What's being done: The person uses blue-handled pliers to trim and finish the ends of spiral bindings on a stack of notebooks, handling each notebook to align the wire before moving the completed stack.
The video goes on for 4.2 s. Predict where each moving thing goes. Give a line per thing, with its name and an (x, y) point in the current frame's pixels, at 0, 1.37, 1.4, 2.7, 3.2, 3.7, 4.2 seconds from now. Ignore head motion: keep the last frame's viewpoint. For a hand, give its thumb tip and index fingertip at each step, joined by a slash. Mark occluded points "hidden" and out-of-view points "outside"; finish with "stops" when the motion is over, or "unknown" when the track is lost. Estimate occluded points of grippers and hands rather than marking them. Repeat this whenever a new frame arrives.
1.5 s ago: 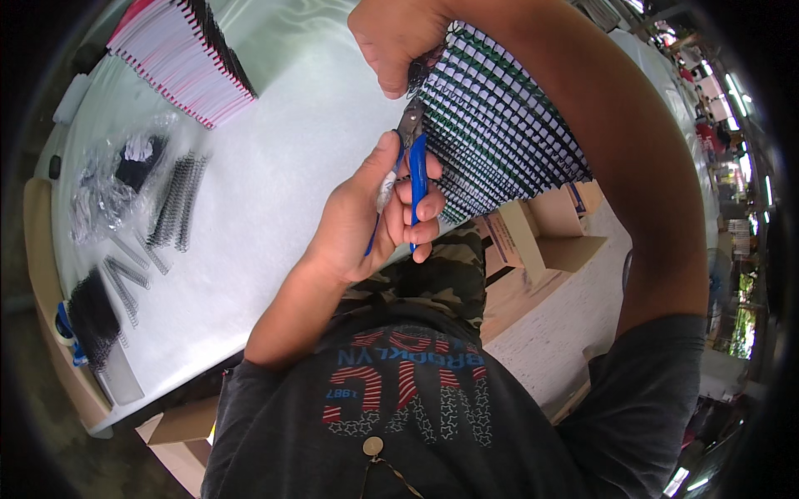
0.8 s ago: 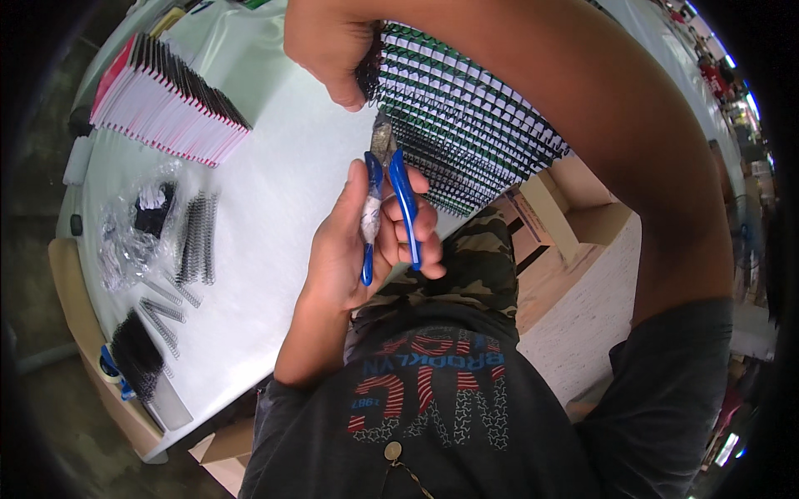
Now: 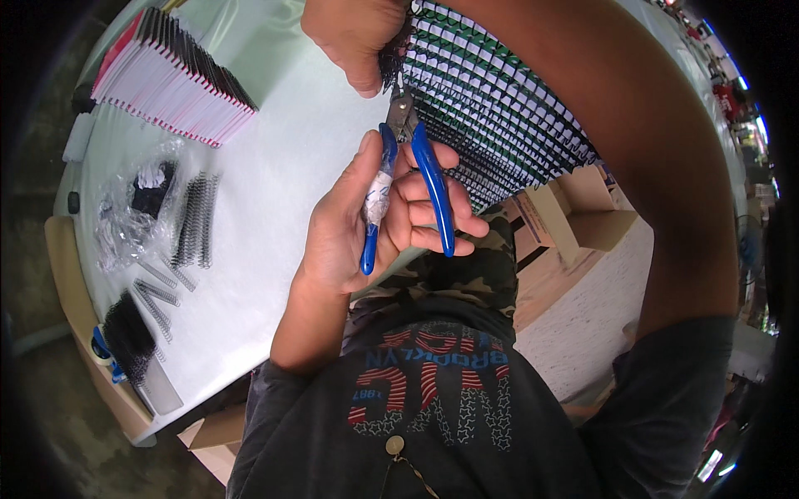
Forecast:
blue-handled pliers: (404, 168) (406, 169) (406, 167) (408, 163) (404, 158) (404, 144) (401, 146)
bunch of black wire offcuts: (392, 59) (390, 62) (390, 61) hidden (374, 66) (370, 64) (344, 63)
left hand: (350, 134)/(451, 151) (352, 128)/(458, 149) (348, 124)/(454, 145) (346, 119)/(463, 137) (337, 112)/(462, 132) (339, 96)/(474, 107) (341, 101)/(474, 115)
right hand: (379, 104)/(389, 82) (377, 103)/(392, 85) (376, 103)/(390, 85) (348, 94)/(367, 77) (370, 78)/(392, 65) (348, 79)/(370, 69) (310, 81)/(336, 73)

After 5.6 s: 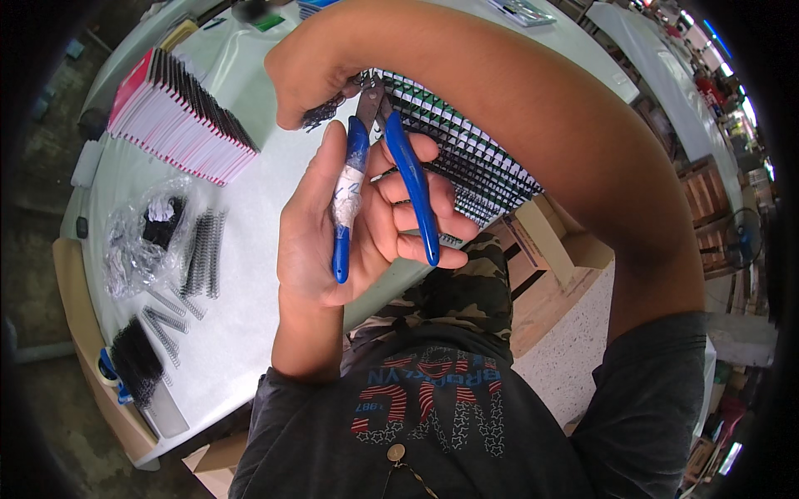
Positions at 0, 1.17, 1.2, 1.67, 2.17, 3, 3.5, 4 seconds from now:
blue-handled pliers: (377, 168) (306, 241) (306, 241) (306, 241) (306, 241) (306, 241) (306, 241) (296, 255)
bunch of black wire offcuts: (323, 111) hidden hidden (301, 269) hidden hidden hidden hidden
left hand: (323, 130)/(430, 140) (267, 242)/(299, 215) (257, 242)/(305, 212) (274, 257)/(282, 246) (99, 246)/(97, 236) outside (324, 237)/(289, 196) (314, 269)/(281, 244)
right hand: (293, 119)/(317, 107) (183, 175)/(207, 145) (187, 199)/(206, 171) (304, 279)/(288, 263) (361, 282)/(351, 269) (350, 290)/(347, 283) (379, 313)/(361, 303) (459, 125)/(468, 77)

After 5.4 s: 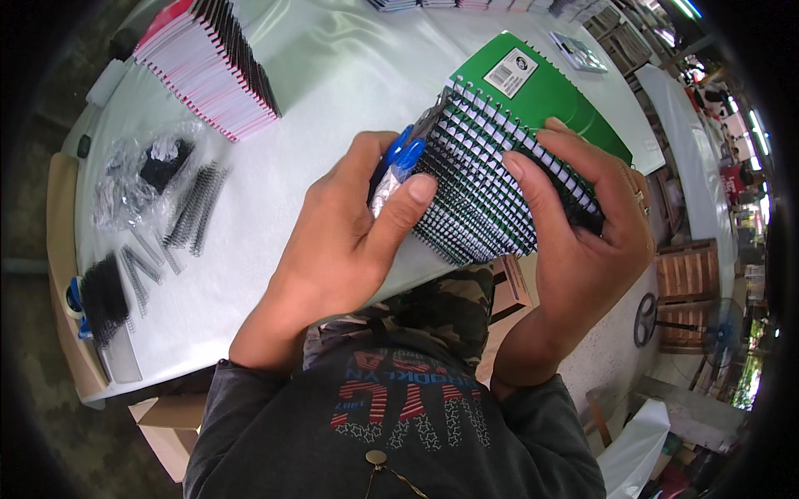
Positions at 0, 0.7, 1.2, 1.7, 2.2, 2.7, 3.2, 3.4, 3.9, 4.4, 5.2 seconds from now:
blue-handled pliers: (402, 156) (400, 191) (394, 202) (383, 210) (387, 212) (398, 195) (397, 222) (392, 220) stops
left hand: (431, 172)/(419, 171) (376, 154)/(453, 190) (360, 160)/(447, 201) (351, 166)/(445, 208) (359, 175)/(441, 213) (405, 200)/(414, 198) (373, 192)/(436, 216) (367, 187)/(441, 215) (359, 189)/(432, 220) (361, 189)/(425, 217) (367, 192)/(431, 221)
right hand: (520, 164)/(548, 137) (520, 163)/(547, 121) (513, 173)/(538, 120) (509, 185)/(535, 117) (507, 184)/(538, 117) (509, 188)/(540, 122) (510, 188)/(539, 125) (509, 187)/(538, 122) (512, 185)/(540, 119) stops

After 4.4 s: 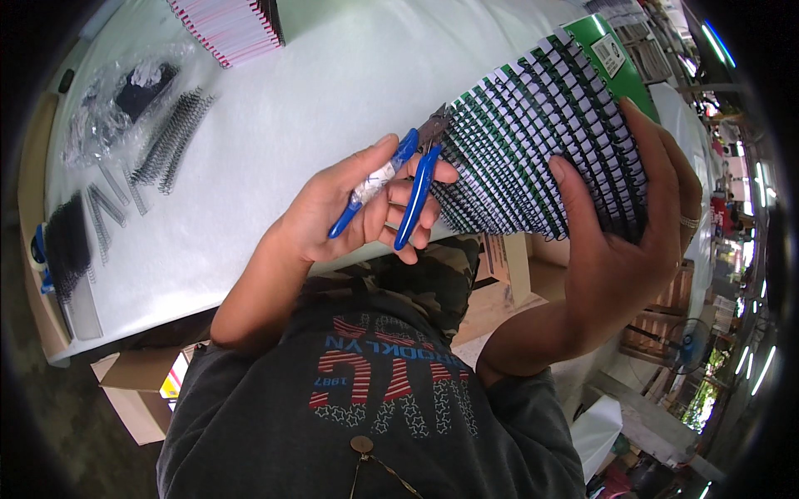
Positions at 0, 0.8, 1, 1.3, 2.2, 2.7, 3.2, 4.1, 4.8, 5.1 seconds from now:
left hand: (381, 128)/(444, 174) (384, 134)/(451, 180) (397, 143)/(446, 179) (387, 147)/(453, 182) (390, 141)/(468, 176) (432, 166)/(425, 145) (380, 134)/(445, 181) (370, 138)/(438, 180) (412, 171)/(420, 171) (368, 148)/(434, 184)
right hand: (566, 162)/(625, 106) (567, 159)/(628, 108) (567, 159)/(625, 109) (578, 168)/(660, 127) (508, 197)/(623, 219) (511, 202)/(620, 230) (494, 202)/(620, 222) (494, 197)/(582, 205) (486, 197)/(574, 202) (479, 194)/(577, 203)

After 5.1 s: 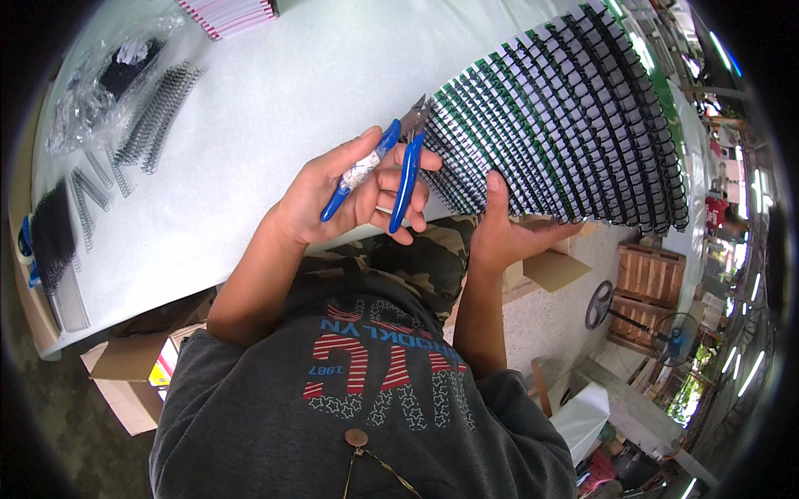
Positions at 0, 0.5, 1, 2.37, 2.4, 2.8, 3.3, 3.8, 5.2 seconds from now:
blue-handled pliers: (392, 162) (399, 150) (396, 148) (380, 175) (385, 154) (379, 174) (377, 176) (378, 180) (372, 181)
left hand: (365, 119)/(434, 160) (396, 142)/(419, 158) (403, 153)/(402, 153) (381, 149)/(398, 176) (388, 155)/(390, 176) (372, 144)/(410, 177) (380, 154)/(400, 183) (374, 150)/(411, 180) (364, 145)/(401, 183)
right hand: (481, 173)/(583, 189) (480, 175)/(578, 189) (470, 173)/(576, 188) (433, 191)/(485, 177) (432, 192)/(484, 177) (430, 188)/(478, 174) (430, 191)/(481, 175) stops

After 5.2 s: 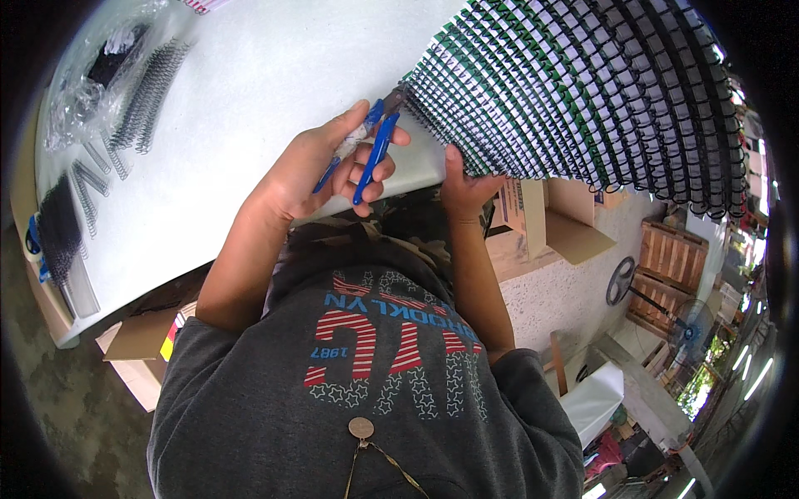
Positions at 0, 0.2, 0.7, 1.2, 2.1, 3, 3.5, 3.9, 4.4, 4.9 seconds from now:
blue-handled pliers: (370, 140) (378, 120) (304, 74) (272, 87) stops
stack of green spiral notebooks: (577, 97) (577, 97) (577, 97) (542, 52) outside outside outside outside outside outside
left hand: (359, 101)/(405, 142) (386, 124)/(374, 130) (313, 100)/(293, 69) (376, 112)/(379, 95) (360, 13)/(405, 25) (371, 21)/(405, 28) (381, 17)/(412, 25) (360, 18)/(432, 25) outside (359, 1)/(420, 13)
right hand: (440, 149)/(505, 134) (438, 150)/(504, 137) (438, 160)/(502, 147) (601, 121)/(583, 92) (552, 87)/(503, 56) (572, 94)/(519, 45) (520, 72)/(504, 36) (580, 81)/(548, 36) (572, 58)/(560, 24) (580, 82)/(551, 36)

